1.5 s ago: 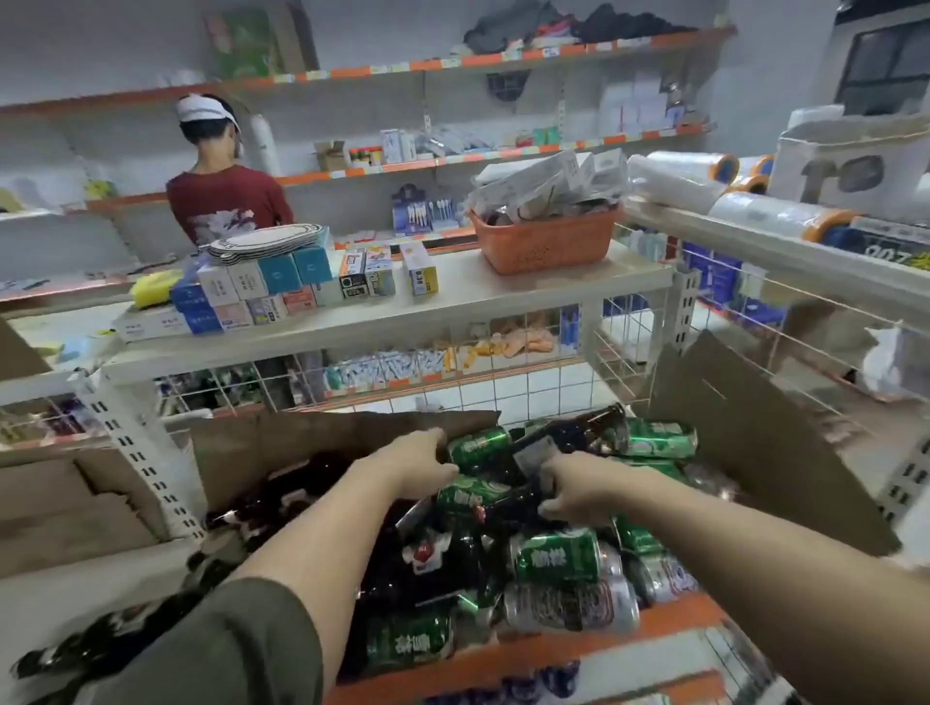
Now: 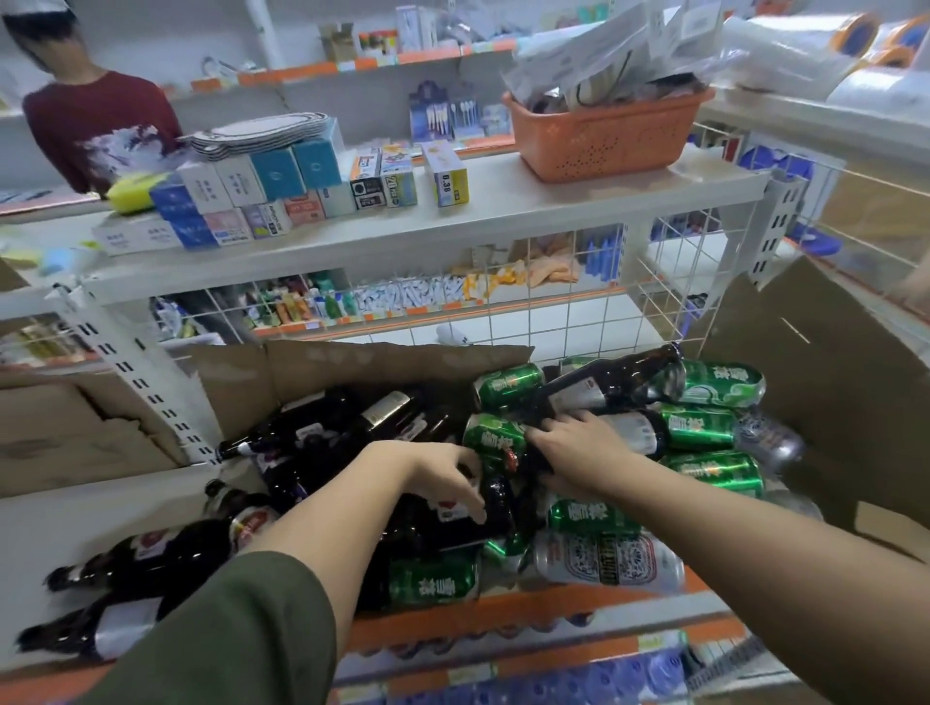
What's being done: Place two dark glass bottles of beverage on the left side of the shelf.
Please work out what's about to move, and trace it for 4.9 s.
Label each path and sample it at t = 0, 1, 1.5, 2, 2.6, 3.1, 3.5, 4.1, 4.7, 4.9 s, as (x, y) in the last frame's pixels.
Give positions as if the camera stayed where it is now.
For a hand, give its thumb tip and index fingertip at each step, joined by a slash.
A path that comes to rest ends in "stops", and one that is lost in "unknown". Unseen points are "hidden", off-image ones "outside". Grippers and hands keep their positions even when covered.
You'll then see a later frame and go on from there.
dark glass bottle with blue cap: (448, 520) (470, 453) (412, 448) (415, 360) outside hidden hidden outside outside outside
dark glass bottle with red cap: (607, 439) (592, 416) (596, 404) (567, 352) (262, 411) outside outside outside outside outside
left hand: (485, 519)/(478, 478) (469, 491)/(457, 448) (460, 407)/(433, 431) (448, 371)/(437, 368) outside unknown
right hand: (536, 469)/(528, 431) (536, 420)/(533, 384) (538, 349)/(555, 337) (540, 240)/(550, 258) (127, 300)/(163, 331) outside unknown

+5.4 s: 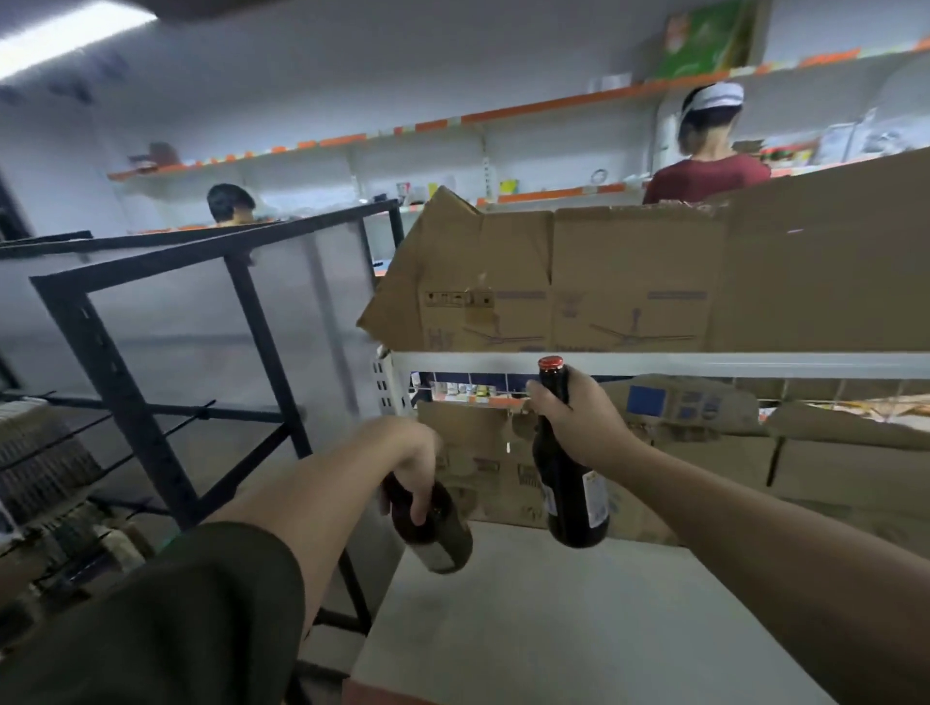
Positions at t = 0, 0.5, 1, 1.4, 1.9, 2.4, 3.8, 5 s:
dark glass bottle with blue cap: (427, 520) (428, 506) (419, 491) (433, 487) (438, 492) stops
dark glass bottle with red cap: (570, 472) (542, 467) (506, 483) (506, 492) (500, 494) (490, 504) (485, 504) (483, 506)
left hand: (418, 520)/(417, 491) (441, 476)/(417, 467) (433, 461)/(420, 455) (445, 460)/(452, 459) (442, 463)/(462, 467) (440, 466)/(462, 469) (444, 461)/(457, 461) (444, 461)/(456, 460)
right hand: (529, 380)/(540, 402) (513, 395)/(521, 416) (497, 426)/(513, 428) (503, 464)/(507, 443) (503, 475)/(499, 447) (497, 474)/(493, 464) (484, 468)/(482, 461) (483, 472)/(482, 463)

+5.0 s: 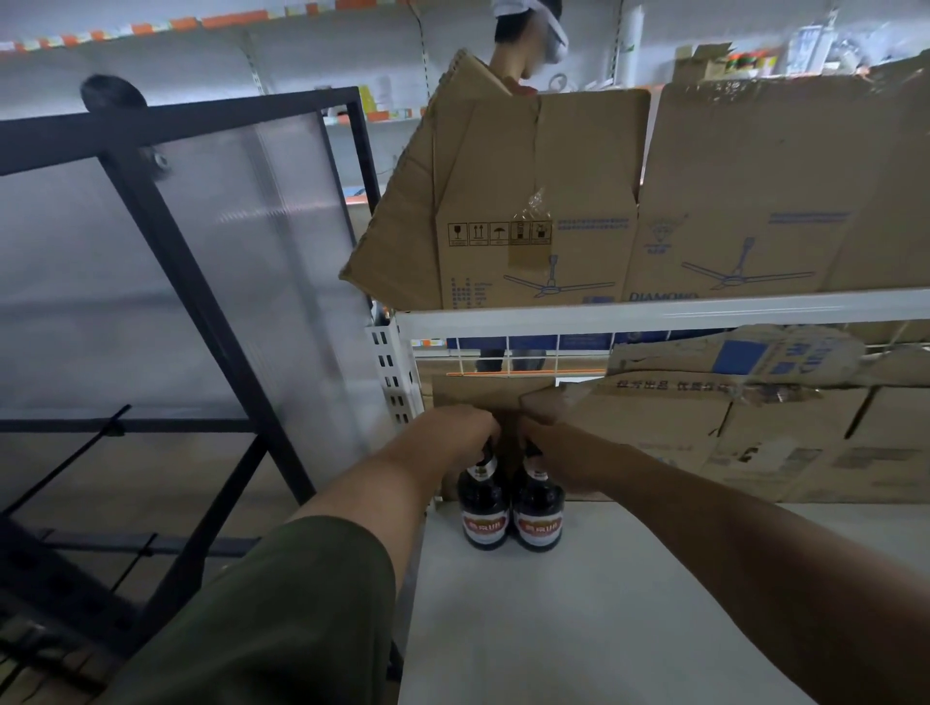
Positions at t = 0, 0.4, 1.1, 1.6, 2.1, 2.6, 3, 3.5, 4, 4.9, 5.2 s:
left hand: (477, 450)/(488, 445) (473, 451)/(485, 445) (654, 376)/(644, 388) outside unknown
right hand: (528, 458)/(525, 447) (527, 456)/(526, 451) (675, 441)/(662, 443) unknown

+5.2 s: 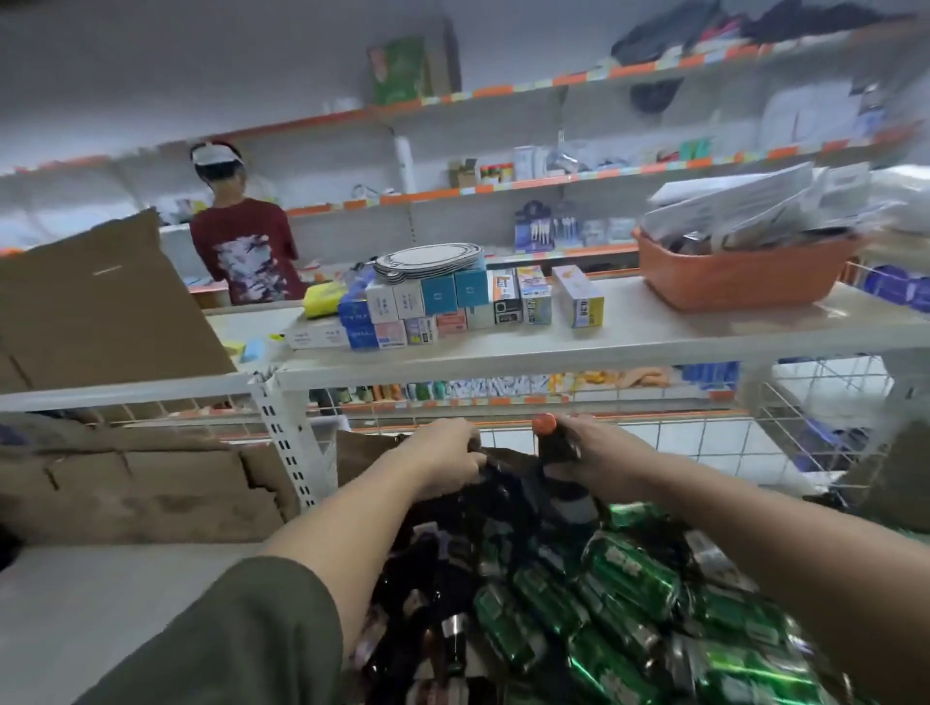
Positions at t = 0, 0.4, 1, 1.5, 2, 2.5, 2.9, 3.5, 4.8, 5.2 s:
dark glass bottle with red and white label: (501, 491) (421, 459) outside outside outside outside outside outside outside outside
dark glass bottle with red cap: (564, 487) (539, 416) (33, 618) outside outside outside outside outside outside outside
left hand: (483, 452)/(476, 453) (399, 372)/(372, 394) outside outside outside outside outside outside outside outside
right hand: (545, 466)/(540, 431) (502, 339)/(507, 333) outside/(18, 513) outside outside outside outside outside outside outside

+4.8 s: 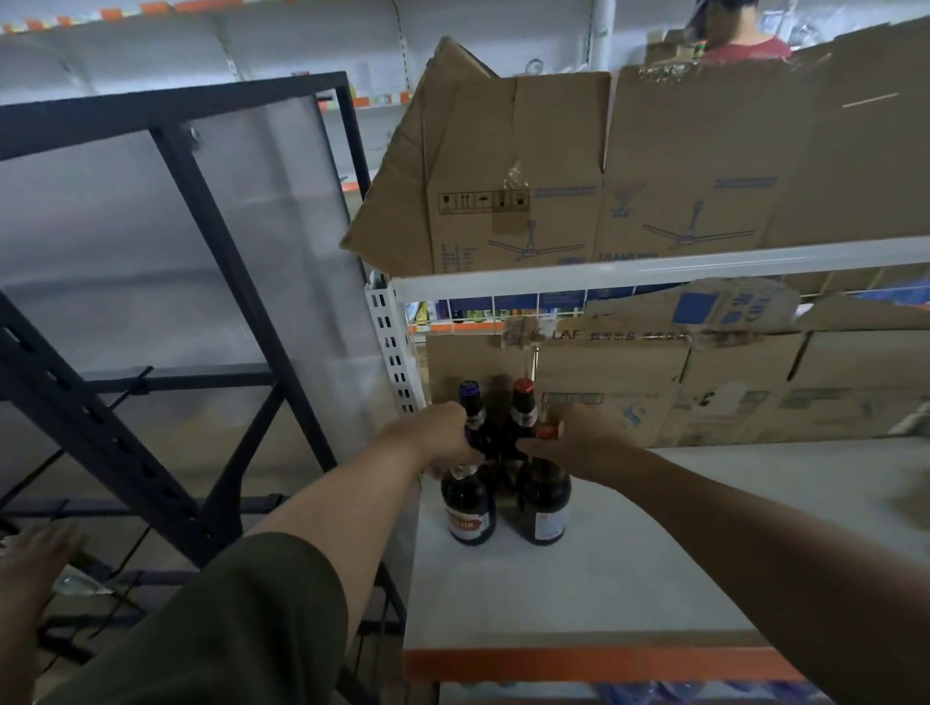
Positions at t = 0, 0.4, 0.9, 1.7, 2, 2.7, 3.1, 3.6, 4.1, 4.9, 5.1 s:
left hand: (481, 456)/(468, 453) (484, 442)/(474, 452) (487, 446)/(473, 448) (487, 447)/(471, 445) (487, 446)/(471, 446) (494, 460)/(476, 438) (618, 398)/(601, 376) outside outside outside outside
right hand: (520, 441)/(543, 442) (529, 443)/(534, 441) (546, 442)/(521, 440) (523, 454)/(526, 438) (537, 468)/(531, 433) (553, 477)/(551, 408) (717, 438)/(726, 409) outside outside outside outside

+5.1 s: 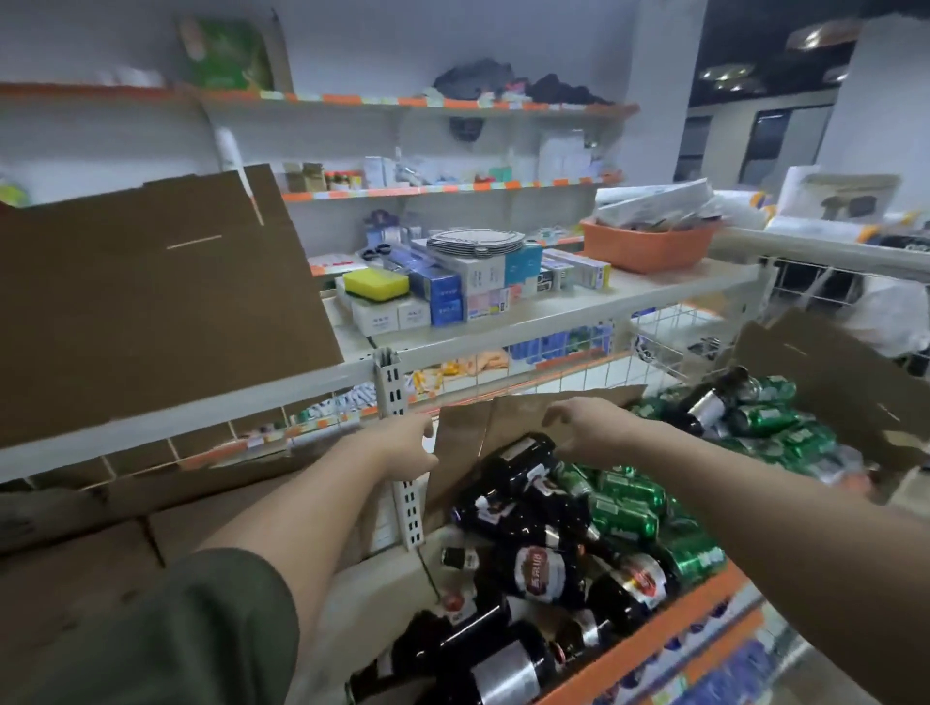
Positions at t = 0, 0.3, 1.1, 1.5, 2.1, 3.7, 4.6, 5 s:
dark glass bottle with green cap: (436, 634) (436, 634) (436, 634) (415, 646) (411, 650) outside (302, 704) outside
dark glass bottle with red cap: (494, 673) (494, 673) (494, 673) (488, 693) (470, 681) (416, 602) (424, 592) (422, 593)
left hand: (436, 457)/(431, 430) (367, 501)/(353, 484) (335, 668)/(315, 633) (348, 702)/(350, 657) outside/(367, 697) (235, 686)/(210, 663) (284, 629)/(249, 614) (251, 668)/(257, 647)
right hand: (554, 452)/(542, 426) (477, 475)/(460, 451) (443, 663)/(419, 644) outside/(415, 690) (441, 700)/(420, 663) (398, 563)/(404, 549) (409, 544)/(397, 548) (412, 546)/(399, 545)

